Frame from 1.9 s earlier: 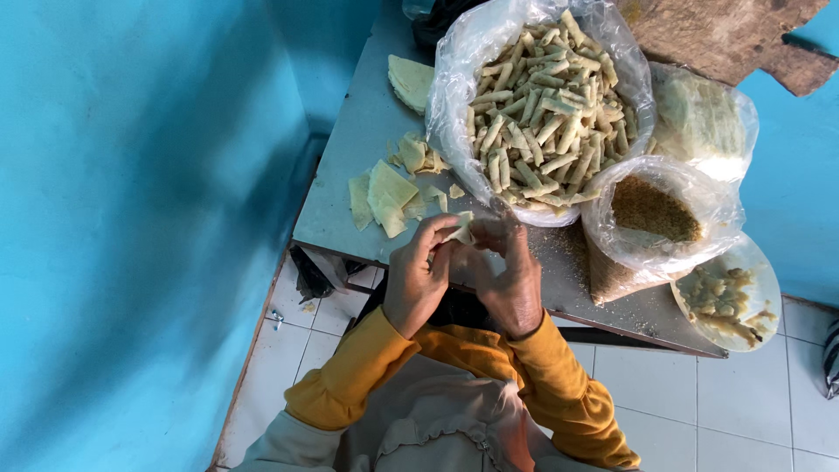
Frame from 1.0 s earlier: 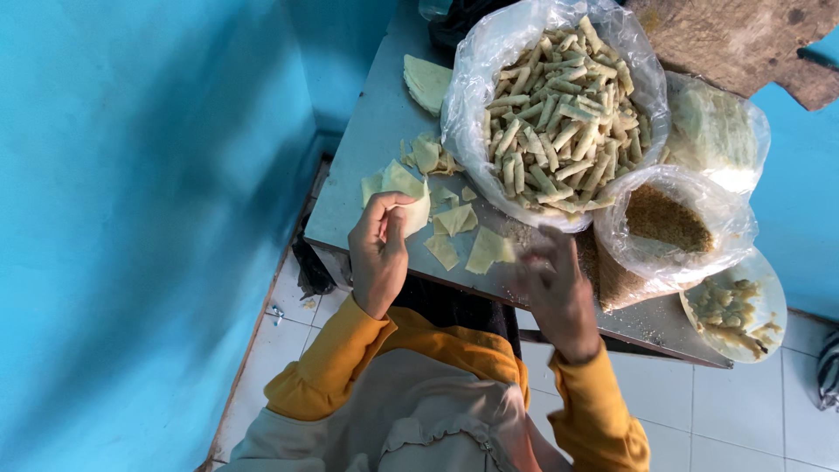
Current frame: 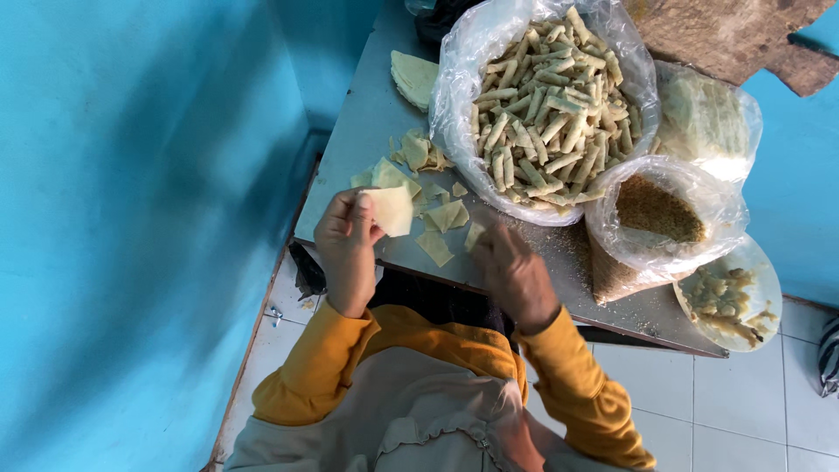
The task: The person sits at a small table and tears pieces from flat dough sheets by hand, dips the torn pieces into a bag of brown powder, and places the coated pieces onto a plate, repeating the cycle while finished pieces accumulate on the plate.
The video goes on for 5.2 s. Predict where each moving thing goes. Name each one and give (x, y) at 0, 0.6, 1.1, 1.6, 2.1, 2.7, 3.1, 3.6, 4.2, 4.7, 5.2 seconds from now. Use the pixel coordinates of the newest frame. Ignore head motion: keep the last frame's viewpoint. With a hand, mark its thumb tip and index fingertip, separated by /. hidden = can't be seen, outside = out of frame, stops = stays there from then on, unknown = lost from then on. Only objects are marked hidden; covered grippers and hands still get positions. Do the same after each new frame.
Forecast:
triangular dough wrapper: (391, 210) (479, 263) (496, 267) (495, 269) (499, 284) (495, 281) (495, 286) (490, 282) (539, 277) (494, 269) (494, 269)
triangular dough wrapper: hidden hidden hidden hidden hidden hidden hidden hidden (453, 263) (414, 220) (414, 220)
left hand: (365, 198)/(377, 197) (457, 260)/(466, 254) (475, 268)/(477, 272) (497, 285)/(499, 266) (499, 284)/(497, 273) (501, 294)/(489, 278) (490, 289)/(482, 274) (492, 289)/(491, 278) (436, 244)/(439, 246) (471, 277)/(477, 257) (475, 297)/(480, 279)
right hand: (476, 241)/(482, 223) (497, 240)/(503, 197) (524, 263)/(537, 220) (514, 287)/(541, 257) (517, 288)/(540, 254) (513, 287)/(538, 255) (514, 286)/(533, 252) (514, 290)/(529, 253) (560, 274)/(574, 241) (524, 273)/(530, 246) (699, 365)/(728, 319)

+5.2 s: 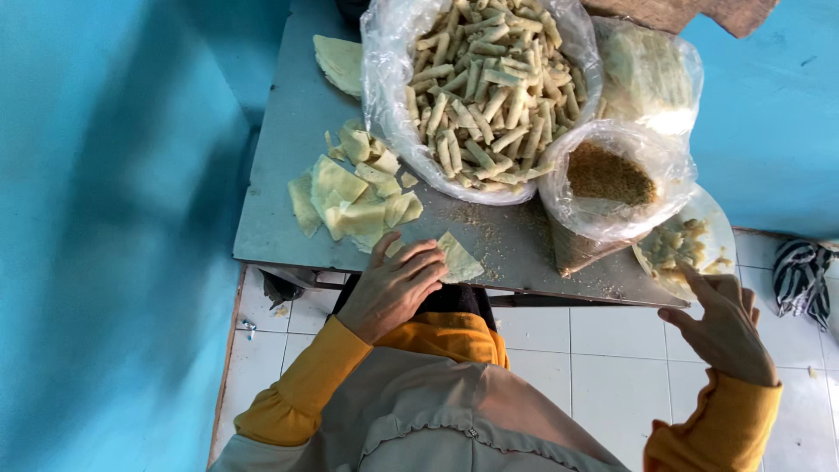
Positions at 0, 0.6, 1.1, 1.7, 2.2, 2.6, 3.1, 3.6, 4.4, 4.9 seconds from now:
left hand: (439, 289)/(441, 271) (443, 287)/(448, 271) (441, 285)/(445, 271) (434, 283)/(439, 269) (437, 287)/(434, 277) (432, 274)/(430, 265) (429, 274)/(415, 260) (425, 267)/(420, 263) (438, 288)/(444, 274) (440, 262)/(440, 255)
right hand: (662, 317)/(684, 269) (670, 306)/(678, 281) (513, 278)/(487, 255) (481, 266)/(444, 230) (616, 183)/(608, 167) (580, 181)/(582, 162) (601, 172)/(615, 143) (466, 278)/(457, 262) (475, 271)/(467, 243) (454, 258)/(452, 220)

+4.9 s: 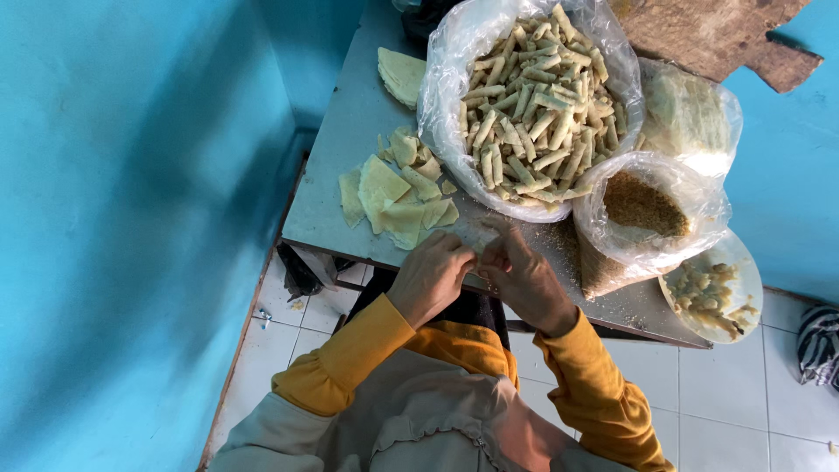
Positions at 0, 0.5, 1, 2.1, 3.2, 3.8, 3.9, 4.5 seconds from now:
triangular dough wrapper: (402, 220) (402, 220) (402, 220) (408, 225) (472, 257) (474, 272) stops
left hand: (466, 267)/(468, 260) (466, 262)/(472, 256) (463, 260)/(470, 248) (413, 214)/(410, 200) (454, 240)/(454, 219) (463, 289)/(469, 276) stops
right hand: (481, 263)/(485, 227) (491, 261)/(493, 228) (496, 265)/(496, 236) (498, 233)/(496, 200) (511, 261)/(530, 226) (734, 312)/(721, 284) (725, 314)/(706, 280) (685, 276)/(676, 268)

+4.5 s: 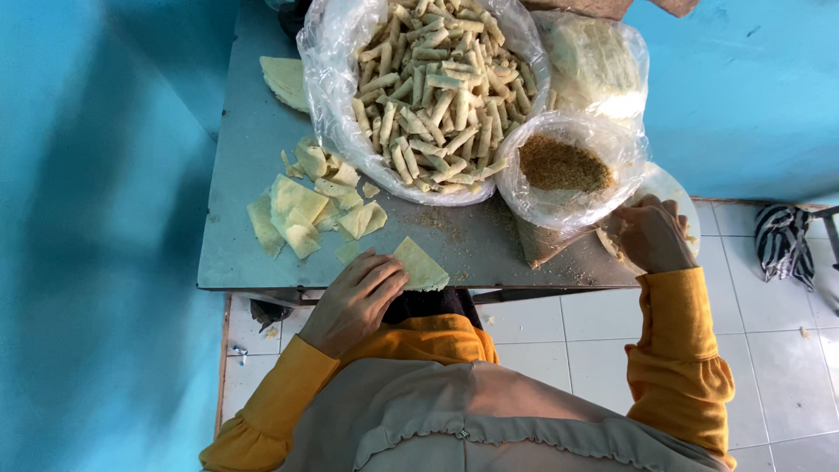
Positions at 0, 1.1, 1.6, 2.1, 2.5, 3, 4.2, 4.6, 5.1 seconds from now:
left hand: (398, 294)/(404, 275) (388, 296)/(397, 285) (383, 299)/(392, 288) (384, 297)/(392, 286) (382, 296)/(390, 285) (385, 297)/(393, 286) (385, 299)/(391, 290) (394, 298)/(398, 288) (388, 295)/(392, 286)
right hand: (621, 222)/(612, 216) (447, 265)/(419, 250) (433, 257)/(404, 232) (436, 264)/(406, 244) (442, 263)/(406, 244) (439, 271)/(418, 261) (464, 299)/(421, 283) (565, 178)/(547, 177) (532, 180)/(529, 162)

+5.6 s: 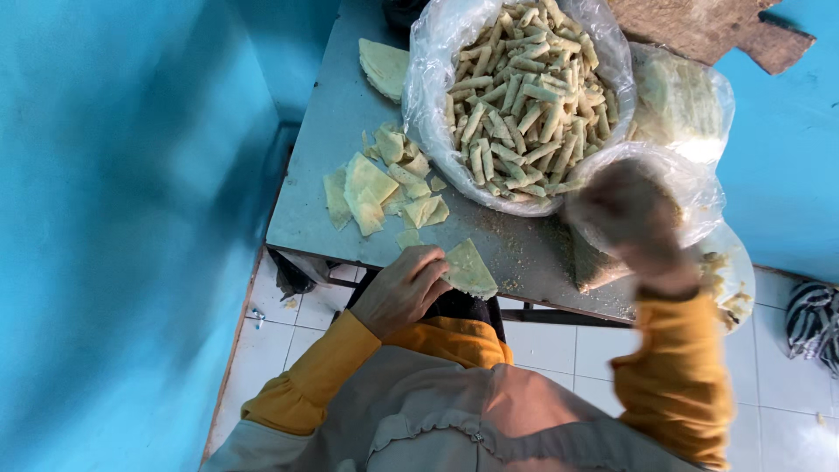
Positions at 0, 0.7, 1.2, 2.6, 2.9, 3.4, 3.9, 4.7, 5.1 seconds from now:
triangular dough wrapper: (469, 270) (469, 270) (464, 268) (466, 256) (464, 257) (467, 254) (468, 250) (532, 154) (489, 176)
triangular dough wrapper: (367, 216) (367, 216) (367, 216) (367, 216) (367, 216) (367, 216) (367, 216) (366, 197) (366, 187)
left hand: (446, 287)/(443, 267) (451, 288)/(446, 277) (446, 281)/(447, 275) (458, 268)/(461, 260) (454, 273)/(459, 265) (450, 279)/(458, 266) (456, 276)/(462, 257) (385, 191)/(378, 185) (368, 179)/(368, 177)
right hand: (578, 207)/(593, 192) (486, 291)/(482, 272) (477, 302)/(488, 282) (474, 268)/(475, 240) (476, 275)/(474, 254) (484, 277)/(478, 259) (488, 261)/(484, 239) (554, 154)/(528, 135) (493, 207)/(489, 185)

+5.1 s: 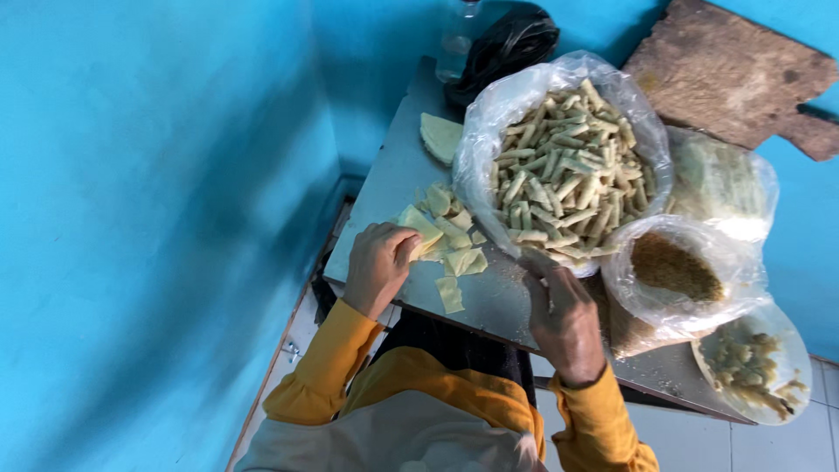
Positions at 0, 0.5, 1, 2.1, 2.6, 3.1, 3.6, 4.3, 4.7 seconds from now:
triangular dough wrapper: (412, 245) (387, 236) (481, 279) (513, 328) stops
left hand: (416, 240)/(416, 237) (374, 223)/(384, 210) (476, 283)/(471, 263) (505, 359)/(511, 340) (502, 359)/(509, 339) (491, 350)/(501, 345) (488, 346)/(498, 339) (494, 350)/(499, 337) (498, 352)/(500, 342)
right hand: (528, 277)/(526, 256) (464, 250)/(448, 225) (504, 274)/(509, 241) (742, 447)/(753, 401) (737, 441)/(745, 413) (553, 344)/(527, 312) (543, 335)/(519, 304) (601, 339)/(578, 319) (641, 293)/(635, 267)

